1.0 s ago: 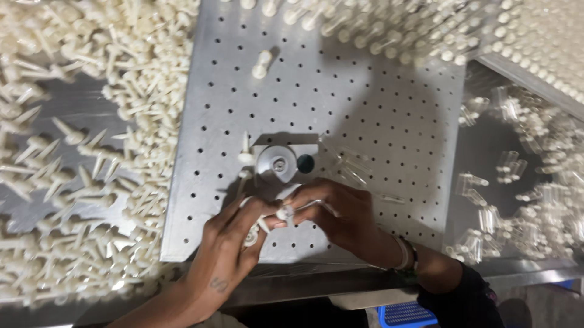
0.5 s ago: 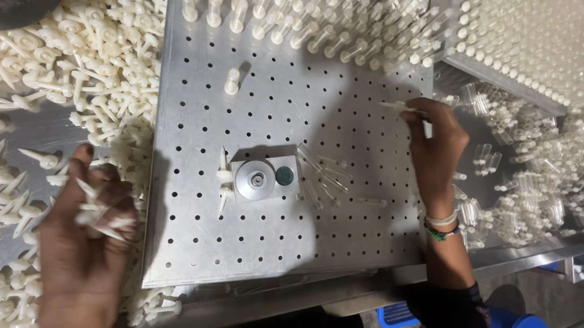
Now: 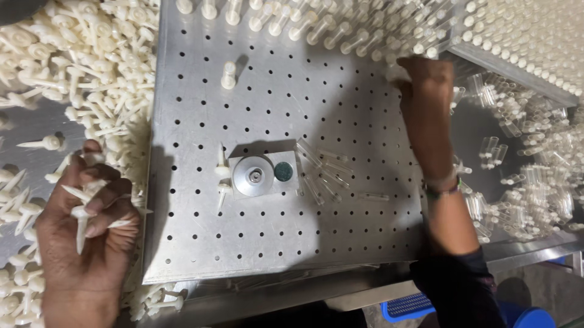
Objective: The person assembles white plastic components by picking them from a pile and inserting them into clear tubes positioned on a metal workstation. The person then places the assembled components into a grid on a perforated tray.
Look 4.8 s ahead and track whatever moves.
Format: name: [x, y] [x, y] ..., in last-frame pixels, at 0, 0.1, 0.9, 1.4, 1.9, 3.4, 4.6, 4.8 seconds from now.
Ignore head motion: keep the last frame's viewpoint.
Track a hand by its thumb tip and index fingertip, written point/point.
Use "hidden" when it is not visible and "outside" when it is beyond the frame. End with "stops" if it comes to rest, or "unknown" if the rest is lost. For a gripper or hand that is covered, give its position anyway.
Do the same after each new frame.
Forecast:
bunch of white plastic nozzles: [91, 208] [91, 213] [250, 232] [206, 227] [152, 220] [252, 253] [182, 221] [205, 234]
white plastic nozzle: hidden hidden [262, 222] [264, 223] [386, 72] [363, 75] stops
white plastic nozzle: hidden hidden hidden hidden hidden [260, 219] [335, 94] [349, 72]
clear tube: [412, 92] [410, 90] [397, 69] stops
clear tube: hidden hidden [279, 172] [270, 209] [403, 76] [372, 68] stops
clear tube: hidden hidden hidden hidden hidden [264, 215] [346, 84] [359, 64]
left hand: [82, 169]/[92, 147] [82, 164]/[101, 145] [258, 238]/[267, 214] [257, 238]/[268, 213] [137, 180]/[158, 171] [265, 231]/[270, 229] [168, 183]/[198, 168] [195, 184]/[233, 188]
right hand: [397, 74]/[394, 63] [383, 115]/[378, 98] [295, 193]/[288, 170] [293, 218]/[284, 212] [400, 79]/[398, 77] [296, 213]/[293, 204] [363, 95]/[354, 82] [315, 158]/[315, 139]

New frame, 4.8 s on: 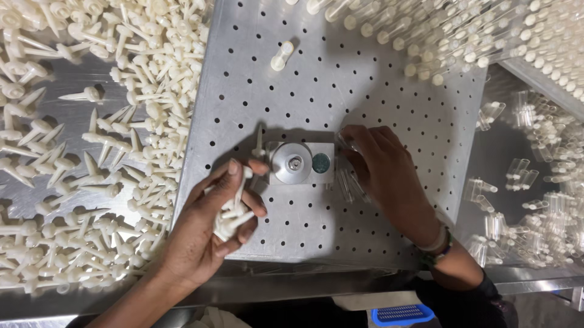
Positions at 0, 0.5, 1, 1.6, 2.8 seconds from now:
bunch of white plastic nozzles: [232, 217] [265, 231] [270, 231] [222, 202] [271, 232]
white plastic nozzle: [244, 179] [293, 214] [297, 209] [404, 67] [391, 66]
clear tube: [347, 142] [315, 165] [306, 205] [420, 69] [403, 61]
left hand: [230, 165]/[262, 174] [295, 226]/[293, 213] [274, 228]/[288, 213] [229, 178]/[232, 167] [285, 226]/[294, 207]
right hand: [344, 155]/[347, 136] [324, 180]/[323, 161] [314, 209]/[313, 200] [412, 69]/[412, 60] [323, 182]/[322, 162]

